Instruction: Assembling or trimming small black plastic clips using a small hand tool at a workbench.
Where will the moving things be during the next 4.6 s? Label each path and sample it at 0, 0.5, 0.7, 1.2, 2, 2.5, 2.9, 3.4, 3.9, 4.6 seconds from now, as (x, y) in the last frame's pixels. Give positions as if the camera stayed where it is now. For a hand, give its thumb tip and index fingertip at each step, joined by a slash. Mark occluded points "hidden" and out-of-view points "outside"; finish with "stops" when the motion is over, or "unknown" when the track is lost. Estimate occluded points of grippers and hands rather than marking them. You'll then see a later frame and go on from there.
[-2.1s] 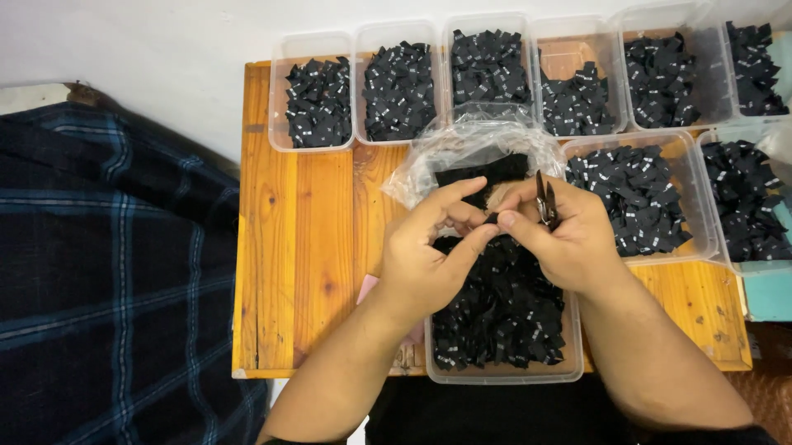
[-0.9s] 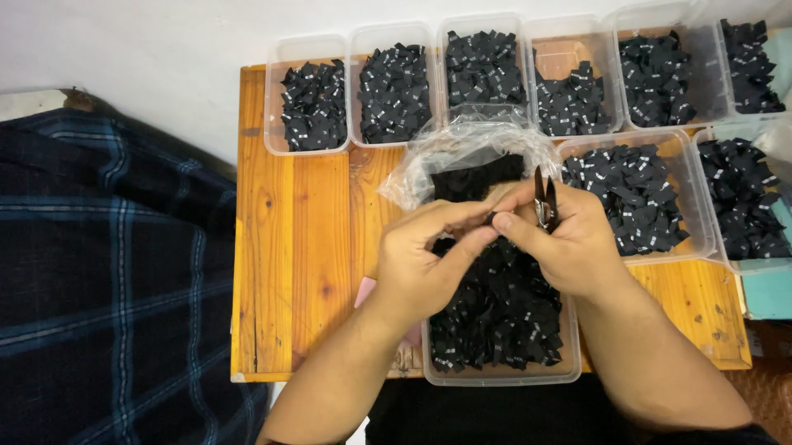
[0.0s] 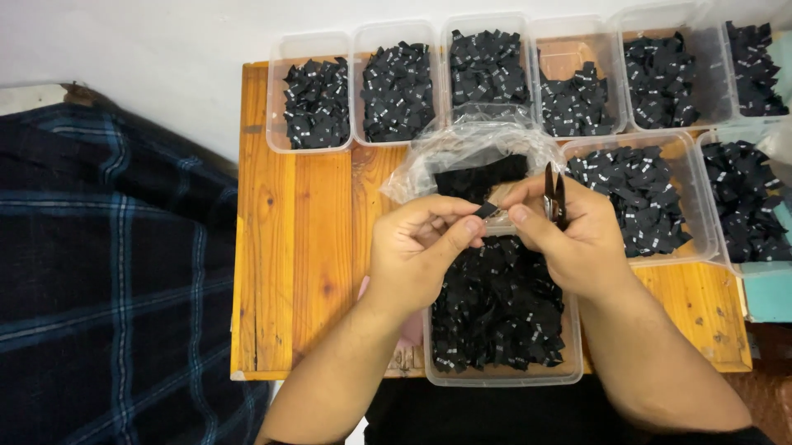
black thread snips: (554, 199) (568, 197) (574, 190) (557, 191) (540, 200) (537, 207) (500, 210) (482, 222) stops
small black fabric label: (486, 210) (502, 208) (509, 202) (497, 208) (485, 210) (477, 204) (468, 206) (462, 212) stops
left hand: (475, 218)/(476, 202) (479, 219)/(480, 206) (451, 202)/(478, 212) (489, 220)/(488, 210) (480, 215)/(478, 204) (470, 205)/(470, 195) (459, 204)/(464, 197) (456, 214)/(469, 214) stops
right hand: (510, 204)/(502, 196) (522, 200)/(519, 194) (528, 197)/(522, 195) (515, 200)/(508, 200) (494, 207)/(492, 203) (491, 207)/(490, 201) (497, 213)/(480, 219) (485, 233)/(483, 235) stops

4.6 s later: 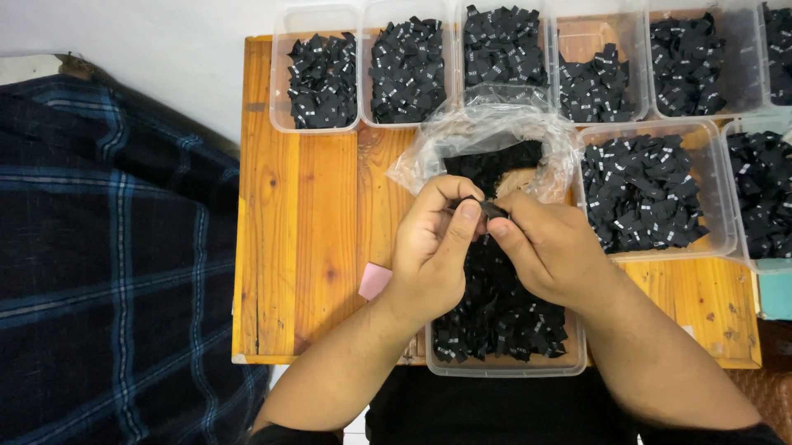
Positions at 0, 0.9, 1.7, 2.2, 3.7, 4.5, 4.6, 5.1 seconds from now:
black thread snips: (494, 211) (558, 198) (598, 174) (731, 183) (557, 260) (587, 238) (607, 225) (600, 231)
small black fabric label: (475, 201) (502, 203) (526, 183) hidden hidden hidden hidden hidden
small black fabric label: hidden hidden hidden hidden hidden (529, 222) (545, 217) (531, 224)
left hand: (471, 204)/(482, 204) (494, 211)/(502, 192) (447, 171)/(466, 195) (479, 184)/(487, 165) (431, 171)/(437, 164) (436, 181)/(440, 171) (442, 186)/(446, 173) (497, 218)/(503, 205)
right hand: (498, 222)/(494, 226) (525, 196)/(522, 188) (547, 182)/(547, 172) (665, 160)/(673, 154) (544, 260)/(529, 238) (540, 235)/(537, 229) (556, 223)/(555, 219) (539, 230)/(538, 227)

